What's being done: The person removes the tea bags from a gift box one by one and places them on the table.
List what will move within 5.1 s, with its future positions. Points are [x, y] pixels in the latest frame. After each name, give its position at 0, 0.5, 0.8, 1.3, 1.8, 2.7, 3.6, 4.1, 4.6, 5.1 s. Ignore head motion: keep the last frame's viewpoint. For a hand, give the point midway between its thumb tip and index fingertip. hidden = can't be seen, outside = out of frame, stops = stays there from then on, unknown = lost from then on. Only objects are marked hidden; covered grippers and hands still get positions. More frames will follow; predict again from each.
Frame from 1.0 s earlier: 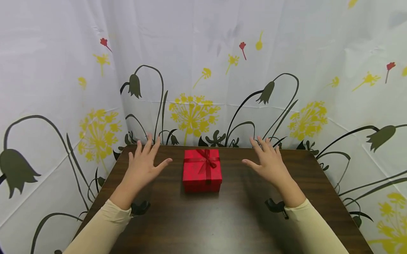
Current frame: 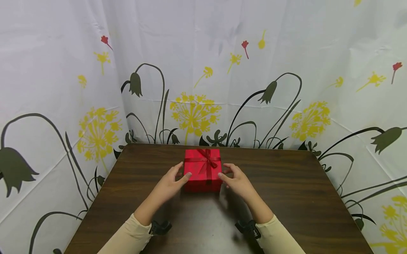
red gift box lid with ribbon bow: [203, 166] [203, 166] [203, 165] [204, 164] [204, 163] [202, 157] [178, 149] [165, 154] stops
left hand: [179, 167] [181, 171] [180, 173] [180, 172] [181, 172] [178, 166] [154, 158] [140, 158] stops
right hand: [212, 168] [210, 171] [210, 172] [211, 171] [211, 170] [210, 166] [187, 158] [174, 164] [165, 170] [166, 168]

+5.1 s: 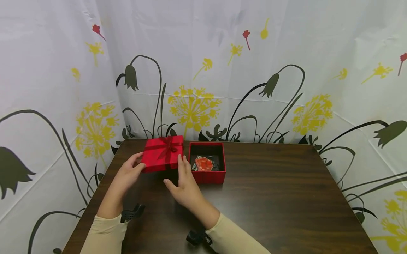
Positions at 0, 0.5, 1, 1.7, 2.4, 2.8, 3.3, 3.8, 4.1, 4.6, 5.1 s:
red gift box lid with ribbon bow: [163, 153] [161, 161] stops
left hand: [138, 157] [137, 163] [142, 166] [142, 166] [142, 167] [141, 166] [144, 162] [179, 154] [192, 152] [193, 155] [193, 156]
right hand: [165, 165] [162, 172] [161, 175] [162, 174] [162, 176] [164, 180] [173, 178] [194, 160] [201, 158] [202, 153] [198, 151]

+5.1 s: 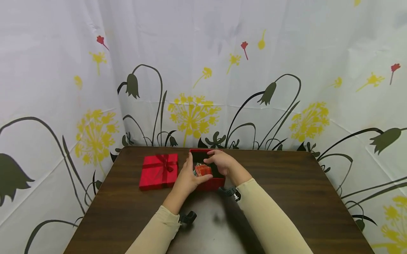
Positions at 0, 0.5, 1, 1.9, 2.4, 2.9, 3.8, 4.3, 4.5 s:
orange and black tea bag packet: [203, 170] [203, 170] [200, 172] [200, 171] [199, 172] [201, 167] [211, 155] [234, 153] [243, 156]
right hand: [197, 157] [195, 164] [194, 165] [198, 174] [197, 168] [196, 163] [202, 156] [224, 153] [233, 155]

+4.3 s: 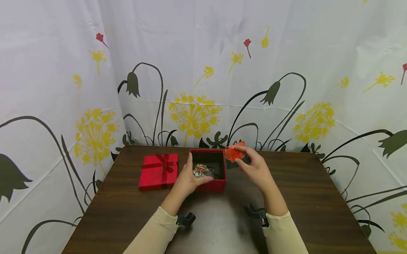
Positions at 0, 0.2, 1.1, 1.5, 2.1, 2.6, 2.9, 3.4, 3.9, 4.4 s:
orange and black tea bag packet: [235, 155] [244, 157] [249, 159] [245, 166] [245, 165] [244, 161] stops
right hand: [226, 154] [234, 156] [239, 161] [236, 168] [233, 169] [231, 169] [231, 170] [230, 169] [231, 167] [232, 162]

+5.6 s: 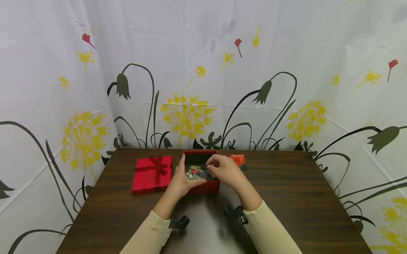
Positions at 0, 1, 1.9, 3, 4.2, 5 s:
red and black tea bag packet: hidden hidden [196, 171] [196, 170] [197, 161] [198, 160]
right hand: [199, 166] [194, 170] [192, 169] [194, 171] [192, 158] [193, 156]

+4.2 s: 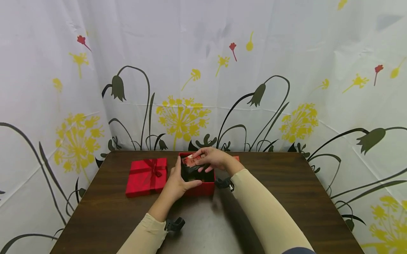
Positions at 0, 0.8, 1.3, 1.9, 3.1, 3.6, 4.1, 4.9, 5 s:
red and black tea bag packet: [192, 163] [193, 162] [199, 158] [230, 154] [254, 161] [251, 166] [253, 166] stops
right hand: [187, 159] [188, 158] [197, 156] [226, 155] [250, 158] [243, 170] [241, 172] stops

